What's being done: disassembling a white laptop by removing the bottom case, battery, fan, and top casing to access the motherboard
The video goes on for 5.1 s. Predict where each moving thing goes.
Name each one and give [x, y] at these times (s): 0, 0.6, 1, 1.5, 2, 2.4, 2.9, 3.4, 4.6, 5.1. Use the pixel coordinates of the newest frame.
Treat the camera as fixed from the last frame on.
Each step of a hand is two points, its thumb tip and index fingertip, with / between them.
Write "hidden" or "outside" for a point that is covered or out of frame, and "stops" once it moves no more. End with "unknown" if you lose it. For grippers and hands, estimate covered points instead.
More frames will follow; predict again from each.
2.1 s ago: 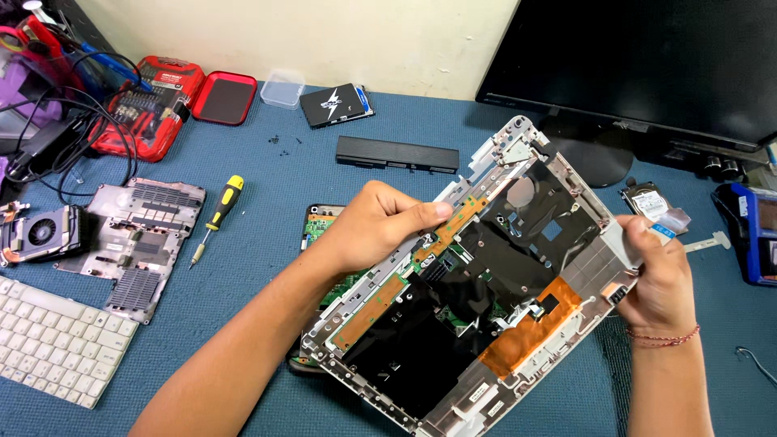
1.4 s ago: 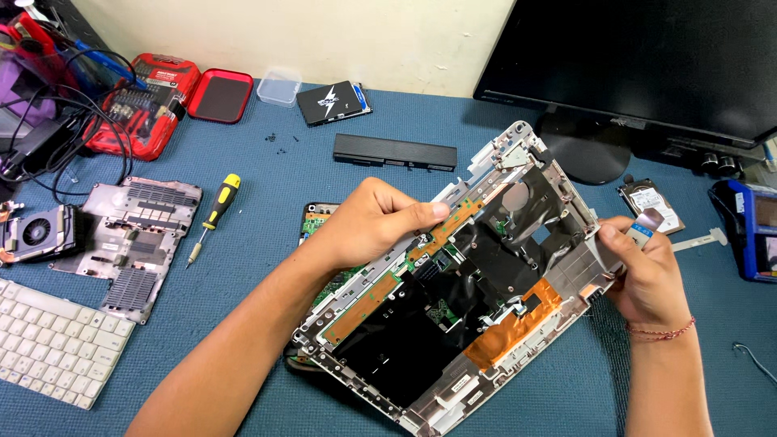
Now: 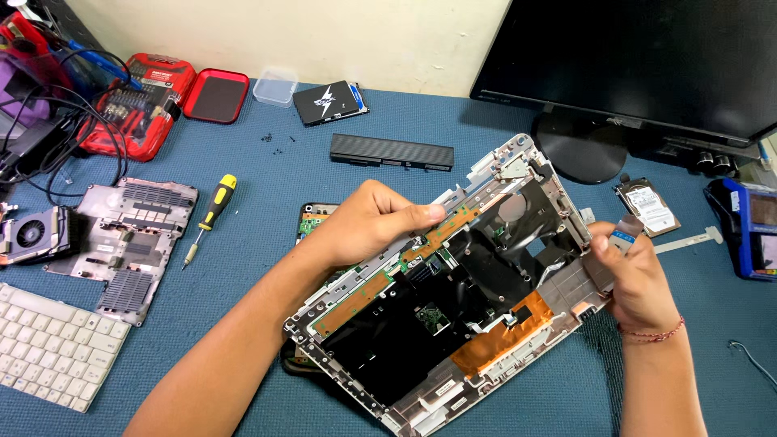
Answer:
white laptop top casing: [452, 291] [450, 291] [454, 291] [454, 295] [457, 297] [454, 299] [450, 285] [433, 263] [446, 271] [446, 273]
flat ribbon cable with blue tip: [624, 233] [621, 235] [622, 235] [619, 235] [618, 234] [616, 232] [612, 233] [610, 240] [613, 238] [616, 237]
left hand: [442, 214]/[376, 227] [442, 212]/[374, 224] [444, 212]/[375, 222] [443, 212]/[376, 222] [443, 211]/[378, 223] [442, 213]/[382, 226] [420, 200]/[416, 233] [387, 181]/[386, 209] [438, 208]/[378, 227] [439, 208]/[382, 232]
right hand: [597, 238]/[585, 238] [588, 237]/[583, 245] [590, 234]/[585, 244] [588, 234]/[583, 243] [590, 231]/[579, 234] [582, 232]/[582, 248] [616, 231]/[562, 231] [574, 250]/[560, 246] [585, 239]/[573, 243] [585, 238]/[574, 244]

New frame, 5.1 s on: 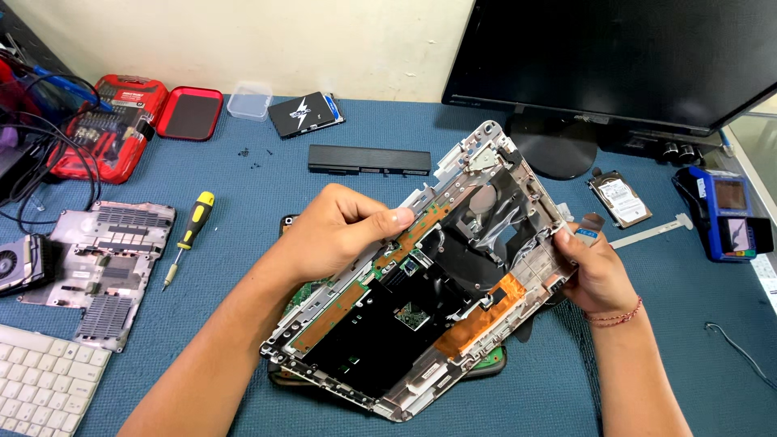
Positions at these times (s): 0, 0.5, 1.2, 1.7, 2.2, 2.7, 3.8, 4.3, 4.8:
white laptop top casing: [425, 277] [427, 279] [447, 269] [459, 254] [542, 163] [581, 133] [585, 139] stops
black laptop base with green motherboard: [310, 295] [310, 295] [310, 295] [328, 330] [390, 300] stops
flat ribbon cable with blue tip: [588, 231] [586, 227] [602, 219] [610, 211] [650, 210] hidden hidden hidden hidden
left hand: [410, 214]/[356, 241] [413, 215]/[354, 235] [388, 183]/[408, 211] [384, 237]/[383, 218] [393, 211]/[382, 231] [427, 243]/[390, 229] [397, 212]/[360, 247] [434, 264]/[395, 227] [445, 256]/[391, 228]
right hand: [558, 234]/[549, 240] [559, 228]/[545, 245] [573, 217]/[560, 235] [585, 207]/[564, 208] [636, 192]/[601, 171] [649, 196]/[623, 176] [651, 197]/[623, 180] [647, 197]/[621, 187] [652, 196]/[624, 177]

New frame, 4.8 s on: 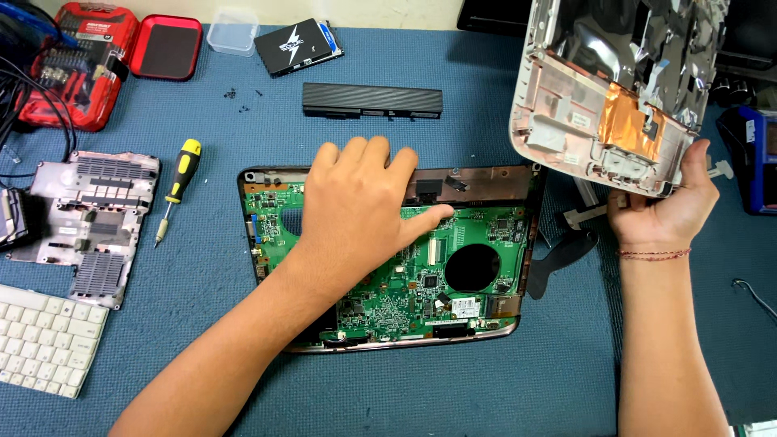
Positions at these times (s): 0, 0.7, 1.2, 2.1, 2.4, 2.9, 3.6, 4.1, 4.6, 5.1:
white laptop top casing: [624, 70] [556, 107] [486, 145] [422, 117] [422, 148] [417, 149] [413, 151] [414, 157] [417, 175] [405, 253]
flat ribbon cable with blue tip: hidden hidden [536, 155] hidden hidden hidden hidden hidden hidden [548, 203]
left hand: [455, 212]/[393, 180] [401, 171]/[393, 166] [426, 209]/[386, 60] [274, 154]/[275, 148] [280, 160]/[280, 150] [283, 160]/[280, 150] [282, 161]/[277, 148] [281, 165]/[275, 172] [289, 168]/[286, 177] [285, 224]/[286, 212]

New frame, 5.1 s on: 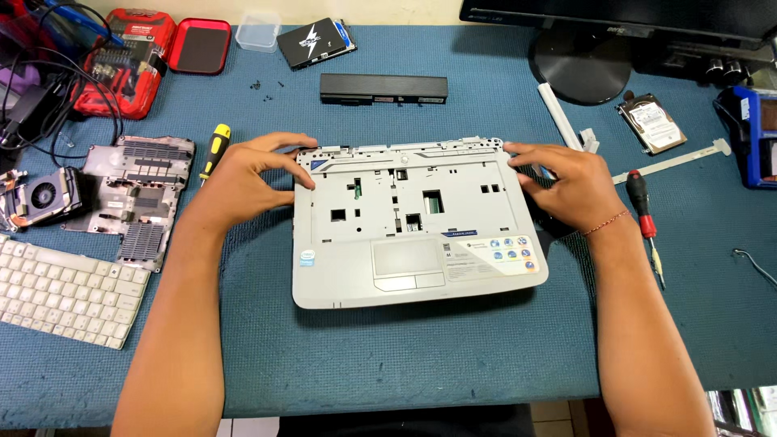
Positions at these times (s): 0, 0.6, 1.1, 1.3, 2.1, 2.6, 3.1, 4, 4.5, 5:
white laptop top casing: [415, 221] [408, 222] [401, 225] [403, 224] [404, 223] [406, 209] [413, 207] [408, 109] [401, 79] [382, 73]
flat ribbon cable with blue tip: [546, 174] [535, 179] [539, 179] [536, 178] [545, 191] [545, 190] [555, 190] [531, 156] [519, 140] [522, 160]
left hand: [308, 195]/[309, 183] [296, 199]/[311, 183] [291, 203]/[310, 175] [289, 205]/[316, 176] [295, 271]/[320, 173] [387, 290]/[409, 280] [366, 281]/[402, 268] [272, 144]/[289, 118] [300, 123]/[306, 116] [277, 121]/[283, 107]
right hand: [515, 174]/[512, 166] [518, 182]/[510, 174] [514, 180]/[509, 178] [515, 179]/[507, 176] [521, 234]/[505, 170] [521, 219]/[513, 178] [527, 205]/[512, 158] [526, 120]/[517, 133] [495, 134]/[499, 125] [497, 142]/[501, 122]

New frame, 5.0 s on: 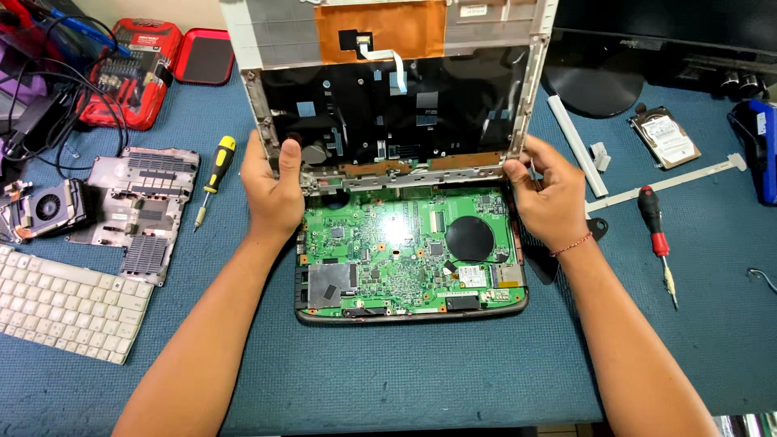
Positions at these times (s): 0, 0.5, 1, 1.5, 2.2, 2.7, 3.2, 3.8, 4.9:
white laptop top casing: [391, 87] [403, 98] [397, 97] [350, 72] [324, 60] [318, 66] [352, 91] [362, 99] [362, 99]
black laptop base with green motherboard: [409, 249] [409, 249] [409, 249] [404, 238] [402, 239] [407, 240] [407, 240] [403, 240] [406, 127]
flat ribbon cable with blue tip: [534, 177] [473, 219] [470, 214] [463, 208] [452, 207] [486, 185] [536, 198] hidden [555, 185]
left hand: [284, 138]/[290, 123] [294, 139]/[302, 147] [287, 137]/[298, 148] [256, 123]/[271, 138] [224, 118]/[238, 130] [234, 103]/[246, 117] [281, 115]/[262, 100] [291, 214]/[315, 180] [260, 171]/[280, 186]
right hand: [508, 159]/[512, 138] [470, 206]/[452, 170] [483, 199]/[449, 161] [471, 208]/[448, 185] [464, 212]/[433, 189] [491, 191]/[470, 164] [527, 204]/[518, 176] [520, 214]/[493, 185] [523, 172]/[511, 169]

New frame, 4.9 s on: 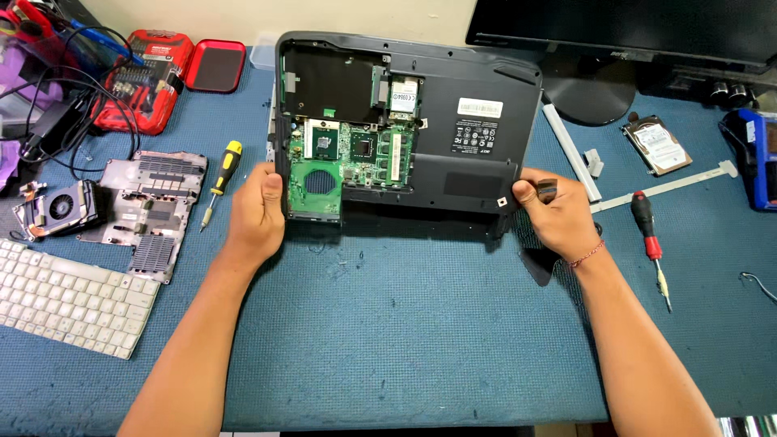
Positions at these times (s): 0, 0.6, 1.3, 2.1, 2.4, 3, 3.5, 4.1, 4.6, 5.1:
black laptop base with green motherboard: [403, 134] [414, 133] [419, 141] [425, 151] [425, 157] [407, 176] [399, 220] [396, 242] [369, 242] [354, 221]
flat ribbon cable with blue tip: [546, 189] [574, 195] [579, 201] [589, 204] [586, 203] [562, 206] [531, 227] [565, 184] [572, 171] [572, 171]
red and black screwdriver: [651, 242] [651, 242] [651, 242] [651, 242] [651, 242] [651, 242] [651, 242] [651, 242] [670, 236] [690, 231]
left hand: [264, 173]/[282, 189] [262, 180]/[282, 195] [265, 182]/[281, 193] [252, 186]/[273, 197] [252, 189]/[273, 197] [288, 221]/[276, 229] [299, 258]/[268, 267] [302, 275]/[272, 287] [281, 269]/[265, 282] [308, 253]/[287, 248]
right hand: [515, 177]/[504, 173] [536, 183]/[525, 177] [542, 192]/[530, 180] [556, 197]/[545, 198] [555, 196]/[548, 204] [523, 214]/[519, 205] [499, 242]/[502, 233] [562, 202]/[555, 180] [596, 182]/[604, 171] [661, 242]/[681, 247]

